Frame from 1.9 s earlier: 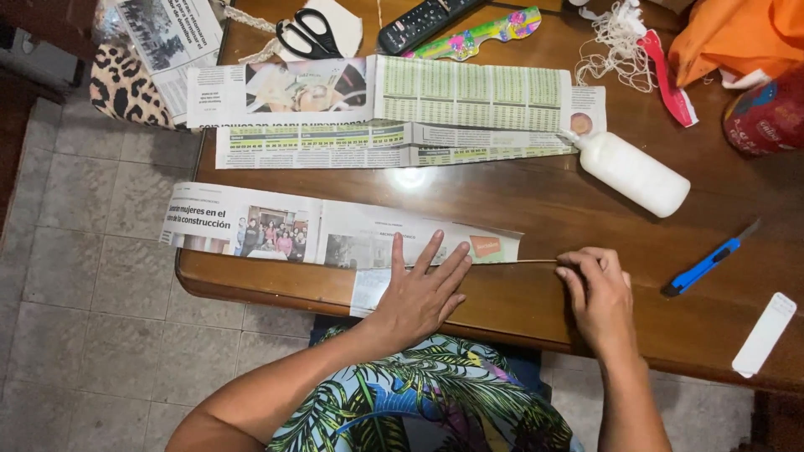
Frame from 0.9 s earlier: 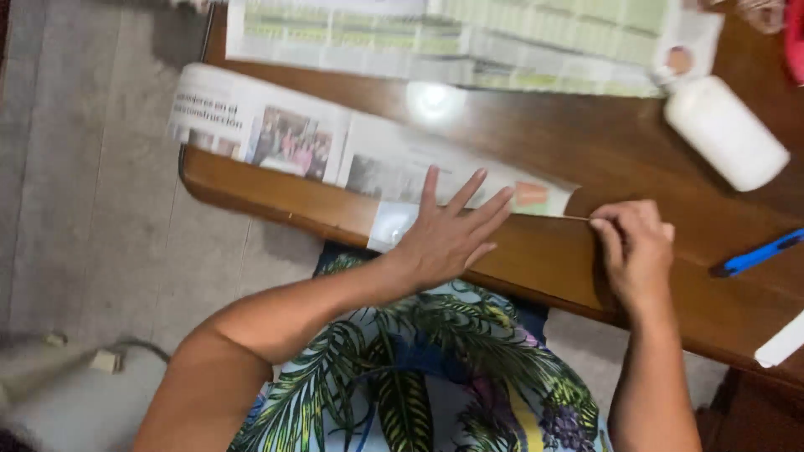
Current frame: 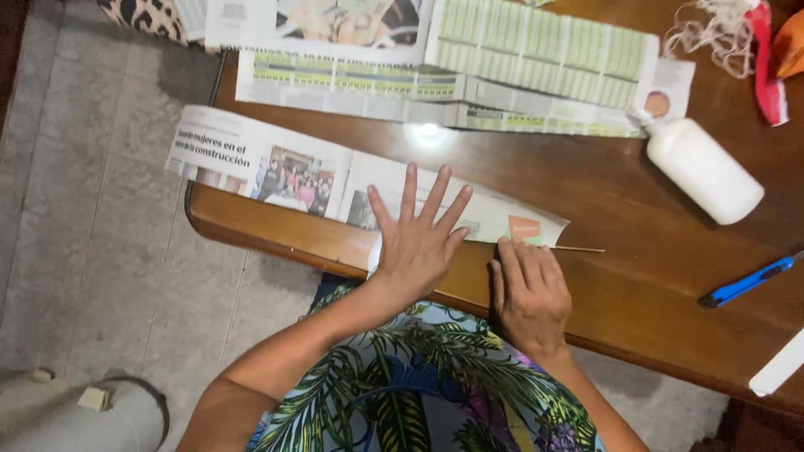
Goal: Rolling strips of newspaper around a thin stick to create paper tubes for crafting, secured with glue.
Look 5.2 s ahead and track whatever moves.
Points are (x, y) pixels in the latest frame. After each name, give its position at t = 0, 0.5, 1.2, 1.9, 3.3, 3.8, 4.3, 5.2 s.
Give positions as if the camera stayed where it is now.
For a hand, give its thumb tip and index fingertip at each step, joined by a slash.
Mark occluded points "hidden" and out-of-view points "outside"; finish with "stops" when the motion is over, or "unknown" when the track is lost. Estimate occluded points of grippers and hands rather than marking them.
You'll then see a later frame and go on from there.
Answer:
newspaper strip with headline and group photo: (364, 191) (362, 190) (368, 187) (374, 188) (355, 187) (355, 186) (351, 180) (355, 178)
thin wooden stick: (553, 247) (555, 242) (562, 233) (564, 223) (548, 218) (541, 208) (545, 198) (551, 183)
left hand: (468, 228)/(468, 189) (470, 228)/(472, 183) (469, 219)/(477, 181) (477, 234)/(507, 221) (457, 213)/(452, 167) (404, 197)/(393, 152) (397, 194)/(384, 146) (400, 183)/(380, 137)
right hand: (491, 259)/(498, 240) (486, 260)/(503, 233) (489, 253)/(503, 225) (532, 247)/(534, 222) (486, 242)/(495, 216) (471, 235)/(487, 199) (463, 224)/(483, 199) (437, 230)/(473, 187)

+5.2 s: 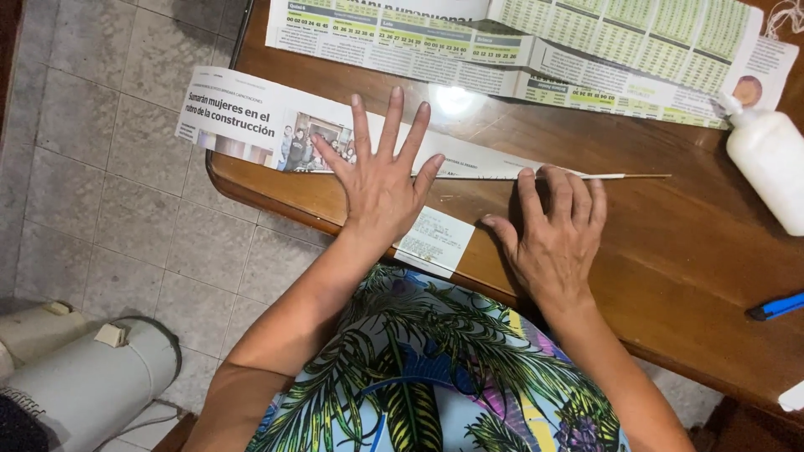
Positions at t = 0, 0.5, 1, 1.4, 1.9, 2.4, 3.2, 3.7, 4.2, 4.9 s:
newspaper strip with headline and group photo: (396, 148) (395, 144) (394, 153) (380, 149) (378, 151) (376, 151) (343, 101) (407, 41) (360, 57) (368, 70)
thin wooden stick: (621, 176) (622, 162) (639, 166) (629, 159) (626, 155) (627, 150) (593, 247) (577, 284) hidden hidden
left hand: (443, 158)/(427, 104) (439, 150)/(423, 97) (440, 157)/(430, 115) (436, 148)/(426, 104) (431, 144)/(423, 100) (433, 145)/(423, 100) (430, 142)/(424, 128) (433, 84)/(389, 49) (323, 67)/(310, 39) (375, 116)/(355, 101)
right hand: (480, 214)/(526, 170) (468, 224)/(506, 163) (471, 220)/(506, 172) (460, 213)/(499, 157) (457, 207)/(488, 161) (449, 204)/(480, 150) (471, 169)/(470, 167) (483, 158)/(478, 154) (560, 223)/(561, 210) (719, 215)/(701, 216)

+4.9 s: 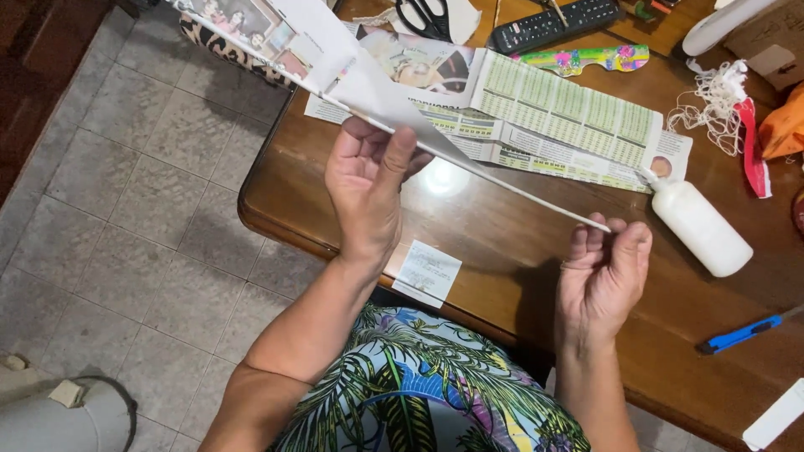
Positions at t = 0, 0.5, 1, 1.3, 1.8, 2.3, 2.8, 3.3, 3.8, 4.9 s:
newspaper strip with headline and group photo: (392, 113) (406, 115) (395, 101) (403, 99) (414, 95) (425, 102) (434, 107) (440, 113) (452, 114) (458, 123)
thin wooden stick: hidden hidden hidden hidden hidden hidden (731, 238) (756, 256) (767, 272) (773, 270)
left hand: (403, 126)/(389, 121) (418, 143)/(419, 140) (390, 125)/(389, 116) (397, 121)/(388, 110) (385, 109)/(358, 92) (414, 122)/(374, 122) (427, 124)/(419, 118) (426, 124)/(419, 122) (411, 122)/(383, 130) (389, 108)/(392, 90)
right hand: (642, 233)/(631, 234) (633, 227)/(620, 230) (674, 244)/(663, 243) (685, 245)/(666, 246) (708, 267)/(701, 260) (750, 241)/(731, 244) (733, 242)/(760, 235) (780, 265)/(779, 259) (788, 289)/(803, 280) (786, 283)/outside

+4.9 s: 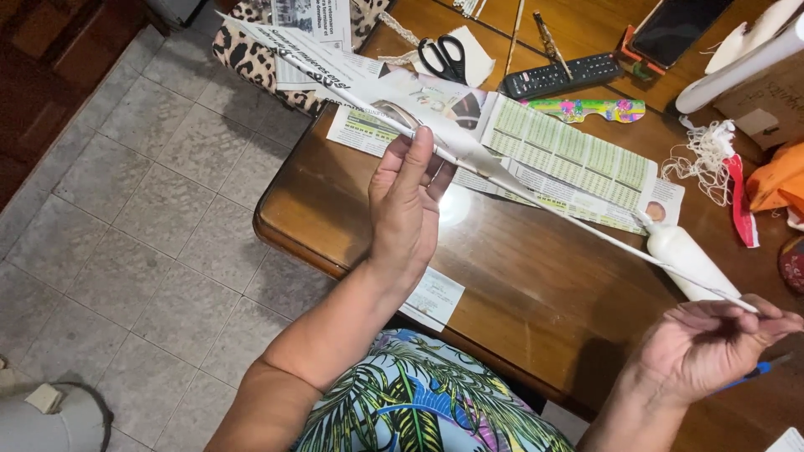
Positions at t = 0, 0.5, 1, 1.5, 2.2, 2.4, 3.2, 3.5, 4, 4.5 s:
newspaper strip with headline and group photo: (475, 157) (477, 163) (477, 169) (476, 170) (488, 176) (487, 176) (511, 188) (511, 192) (516, 215) (523, 193)
left hand: (420, 139)/(422, 124) (421, 141)/(414, 123) (412, 140)/(398, 129) (406, 140)/(395, 137) (409, 140)/(394, 142) (410, 141)/(396, 136) (413, 139)/(400, 134) (409, 134)/(393, 130) (420, 145)/(400, 112) (424, 149)/(395, 124)
right hand: (776, 328)/(794, 326) (793, 329)/(774, 324) (794, 334)/(777, 330) (799, 324)/(792, 324) outside (789, 323)/(796, 350) outside outside outside outside

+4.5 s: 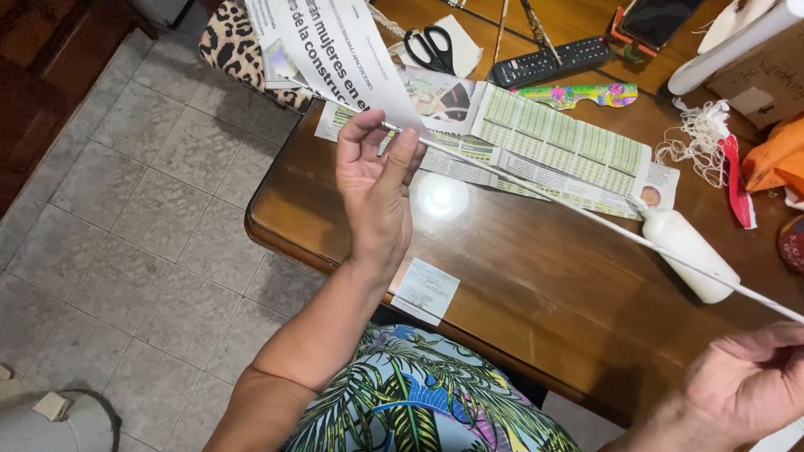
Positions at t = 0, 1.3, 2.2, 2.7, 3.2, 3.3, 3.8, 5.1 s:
newspaper strip with headline and group photo: (515, 181) (500, 190) (494, 184) (492, 179) (510, 184) (511, 186) (516, 194) (523, 197)
left hand: (410, 140)/(379, 116) (374, 128)/(372, 130) (363, 129)/(358, 128) (356, 124)/(351, 123) (358, 119)/(335, 114) (361, 119)/(343, 109) (372, 118)/(363, 105) (376, 125)/(365, 116)

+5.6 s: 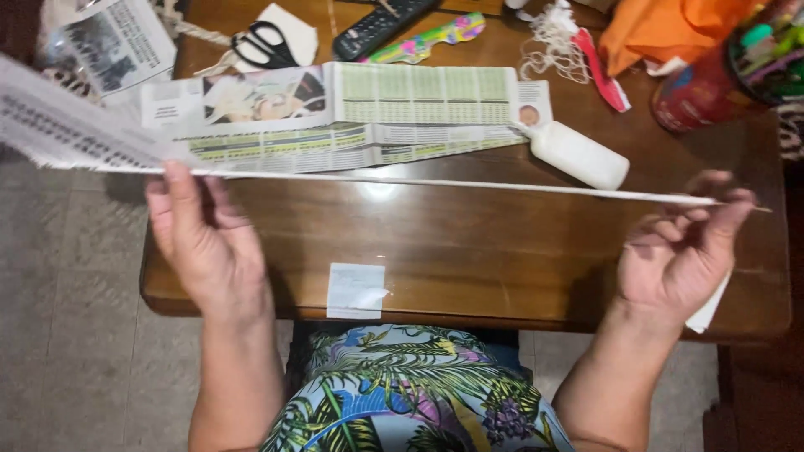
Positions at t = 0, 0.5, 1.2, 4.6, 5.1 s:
newspaper strip with headline and group photo: (358, 178) (362, 180) (384, 192) (372, 206) (375, 203)
thin wooden stick: (735, 205) (714, 197) hidden hidden hidden
left hand: (178, 171)/(163, 151) (165, 171)/(156, 152) (175, 177)/(160, 155) (193, 174)/(190, 172) (190, 176)/(187, 173)
right hand: (740, 209)/(742, 199) (738, 210)/(752, 191) (705, 211)/(704, 218) unknown

